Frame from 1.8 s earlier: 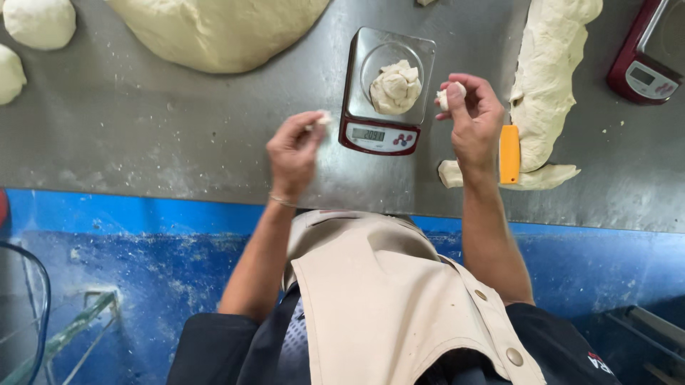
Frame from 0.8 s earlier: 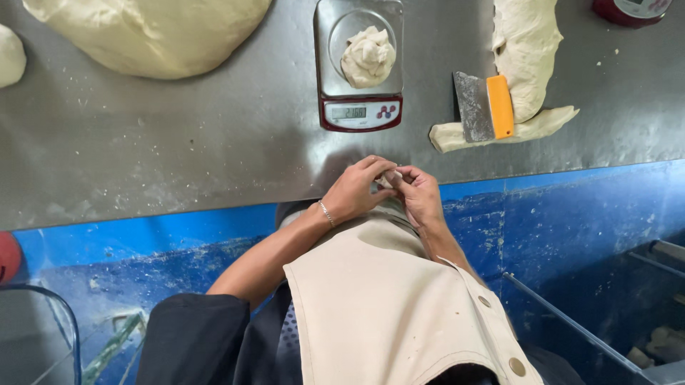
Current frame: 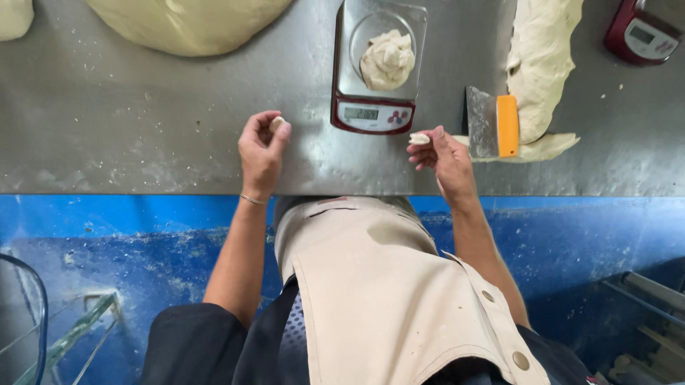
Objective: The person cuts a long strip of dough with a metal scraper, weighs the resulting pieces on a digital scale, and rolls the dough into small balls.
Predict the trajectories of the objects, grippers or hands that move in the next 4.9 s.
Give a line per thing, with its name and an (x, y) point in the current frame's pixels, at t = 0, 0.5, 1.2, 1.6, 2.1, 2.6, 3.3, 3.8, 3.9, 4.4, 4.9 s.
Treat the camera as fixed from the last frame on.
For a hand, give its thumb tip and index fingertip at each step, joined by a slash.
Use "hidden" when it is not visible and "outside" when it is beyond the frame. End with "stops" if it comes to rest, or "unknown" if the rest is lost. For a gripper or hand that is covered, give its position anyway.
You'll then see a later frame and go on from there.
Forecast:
metal scraper with orange handle: (492, 124) (492, 124) (492, 124) (492, 124) (492, 124) (492, 124) (486, 149) (453, 130) (472, 129) (488, 207) (442, 189)
lumpy dough portion: (387, 61) (387, 61) (411, 63) (404, 64) (404, 64) (433, 76) outside hidden hidden hidden hidden
thin dough strip: (518, 151) (518, 151) (518, 151) (518, 151) (518, 151) (518, 151) (518, 151) (518, 151) (518, 151) (514, 145) (469, 162)
small dough scrap: hidden hidden (466, 135) (384, 174) hidden hidden hidden hidden hidden hidden hidden
left hand: (288, 123)/(279, 112) (392, 87)/(406, 67) (409, 119)/(427, 98) (385, 188)/(390, 170) (299, 135)/(303, 147) (317, 144)/(319, 162) (319, 141)/(318, 179) (429, 179)/(433, 139) (428, 182)/(444, 142) (461, 154)/(450, 145) (404, 186)/(420, 151)
right hand: (438, 133)/(416, 140) (431, 96)/(431, 79) (488, 129)/(473, 131) (405, 165)/(386, 173) (370, 100)/(431, 51) (428, 59)/(439, 57) (495, 114)/(517, 111) (468, 131)/(485, 118) (486, 129)/(499, 118) (500, 212)/(509, 199) (448, 196)/(469, 183)

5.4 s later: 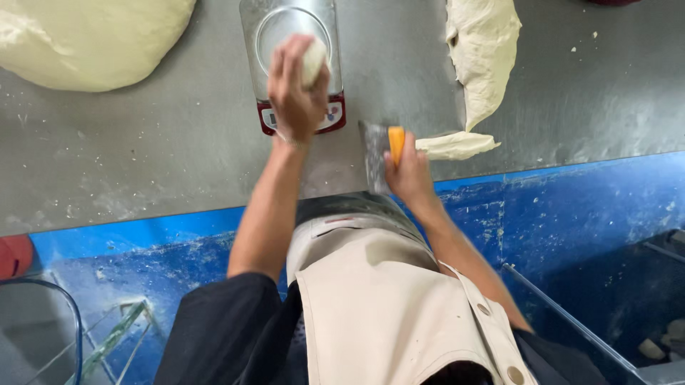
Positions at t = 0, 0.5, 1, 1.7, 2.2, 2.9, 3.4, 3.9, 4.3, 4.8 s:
metal scraper with orange handle: (383, 153) (447, 173) (416, 153) (398, 188) (448, 169) (395, 158) (431, 182) (444, 165) (380, 144) (429, 184)
thin dough strip: (455, 145) (441, 145) (441, 145) (435, 151) (422, 150) (435, 152) (435, 152) (413, 154) (432, 149) (448, 150)
lumpy dough portion: (311, 62) (284, 61) stops
small dough chunk: hidden hidden hidden hidden hidden (365, 136) (302, 46) hidden hidden hidden
left hand: (323, 57)/(311, 36) (389, 157)/(407, 141) (368, 152)/(370, 143) (344, 114)/(338, 95) (366, 160)/(364, 156) (357, 144)/(356, 132) (357, 133)/(376, 103) (363, 164)/(363, 156) (360, 154)/(359, 146) (340, 114)/(330, 96)
right hand: (387, 153)/(404, 131) (447, 174)/(469, 167) (416, 165)/(437, 143) (400, 187)/(417, 172) (447, 163)/(471, 150) (395, 156)/(412, 137) (431, 179)/(455, 169) (443, 162)/(467, 147) (385, 151)/(400, 133) (427, 179)/(451, 168)

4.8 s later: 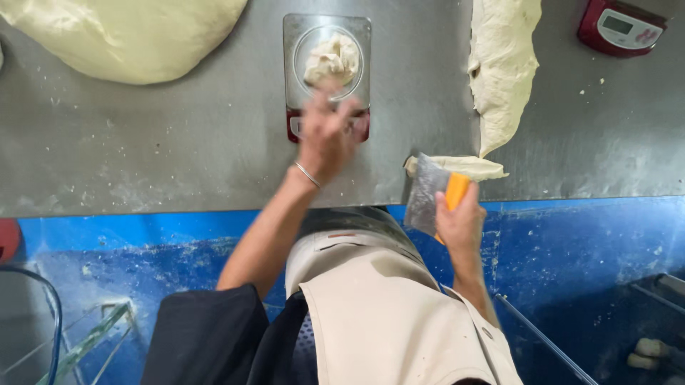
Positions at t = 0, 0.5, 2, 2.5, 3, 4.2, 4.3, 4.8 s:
metal scraper with orange handle: (437, 198) (456, 192) (441, 206) (484, 195) (459, 185) (415, 207) (425, 213) (438, 215)
thin dough strip: (458, 167) (442, 166) (447, 159) (451, 167) (401, 157) (399, 150) stops
rounded dough portion: hidden hidden hidden hidden hidden (331, 52) (317, 55) (298, 49)
left hand: (362, 124)/(355, 106) (396, 170)/(394, 164) unknown
right hand: (437, 192)/(460, 183) (458, 187)/(483, 174) (442, 200)/(465, 192) (485, 194)/(509, 189) (460, 186)/(483, 176) (417, 200)/(436, 188) (426, 206)/(446, 195) (439, 210)/(458, 201)

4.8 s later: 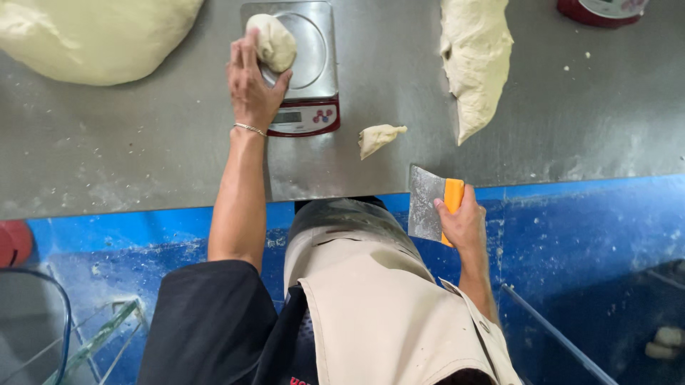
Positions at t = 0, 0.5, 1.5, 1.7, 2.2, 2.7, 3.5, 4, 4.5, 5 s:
metal scraper with orange handle: (436, 205) (419, 196) (376, 114) (378, 144) (398, 207) (399, 174) (386, 181) (422, 158) (352, 194) (352, 194)
thin dough strip: (380, 139) (380, 139) hidden hidden (407, 128) (395, 131) (401, 120) (412, 124) (324, 186) (280, 164)
rounded dough portion: (272, 43) (284, 69) stops
tiny dough bit: hidden hidden hidden hidden hidden hidden hidden (340, 122) (350, 147) hidden
left hand: (283, 70)/(254, 41) (352, 126)/(346, 113) (379, 145)/(388, 131) (344, 111)/(337, 91) (383, 133)/(404, 113) (383, 146)/(387, 132) (336, 85)/(294, 41) (399, 130)/(404, 120) (334, 185)/(322, 183) (282, 171)/(276, 152)
right hand: (436, 200)/(457, 190) (432, 186)/(451, 177) (395, 125)/(415, 98) (399, 138)/(423, 113) (420, 194)/(442, 180) (426, 170)/(448, 155) (414, 171)/(433, 155) (447, 155)/(475, 142) (351, 158)/(345, 140) (352, 163)/(341, 152)

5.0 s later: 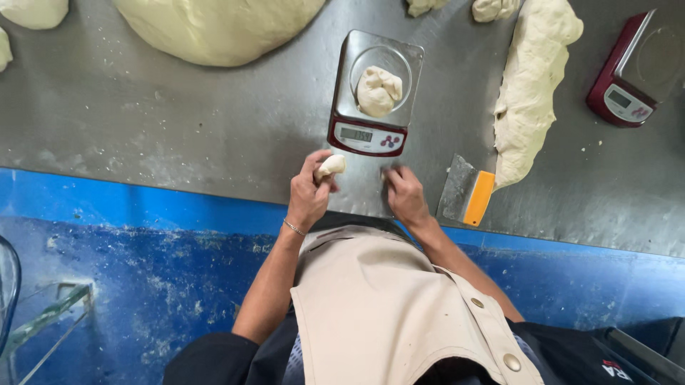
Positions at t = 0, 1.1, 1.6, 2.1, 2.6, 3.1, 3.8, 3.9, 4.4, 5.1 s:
thin dough strip: (331, 167) (129, 125) (318, 176) (342, 208) (269, 149) (348, 177) (232, 109) (269, 122) (349, 186) (283, 158)
small dough scrap: hidden (441, 166) (388, 89) hidden hidden hidden hidden hidden hidden hidden
left hand: (331, 173)/(330, 156) (147, 120)/(161, 122) (327, 178)/(324, 160) (353, 207)/(351, 205) (281, 149)/(277, 141) (348, 181)/(350, 176) (234, 103)/(248, 106) (260, 115)/(278, 117) (361, 183)/(357, 180) (281, 146)/(286, 149)
right hand: (389, 181)/(383, 169) (442, 160)/(435, 156) (358, 171)/(370, 107) (369, 218)/(365, 209) (399, 140)/(416, 112) (361, 190)/(359, 151) (413, 150)/(416, 135) (393, 128)/(405, 97) (360, 198)/(357, 173) (424, 141)/(414, 136)

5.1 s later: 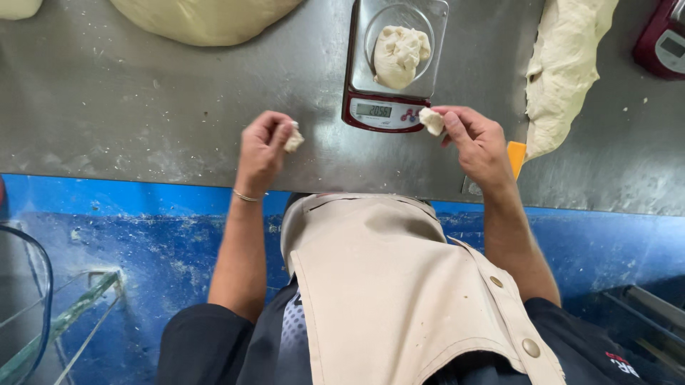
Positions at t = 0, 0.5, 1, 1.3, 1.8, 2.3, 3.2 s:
thin dough strip: (291, 137) (335, 147) (361, 168) (358, 163) (241, 90) (363, 155) (309, 115)
left hand: (288, 124)/(294, 126) (348, 156)/(343, 144) (362, 153)/(363, 172) (365, 148)/(362, 168) (218, 77)/(251, 90) (368, 156)/(368, 162) (335, 134)/(318, 111)
right hand: (445, 114)/(433, 109) (369, 139)/(391, 67) (368, 173)/(366, 154) (362, 164)/(364, 154) (421, 104)/(420, 89) (374, 172)/(372, 134) (426, 110)/(408, 99)

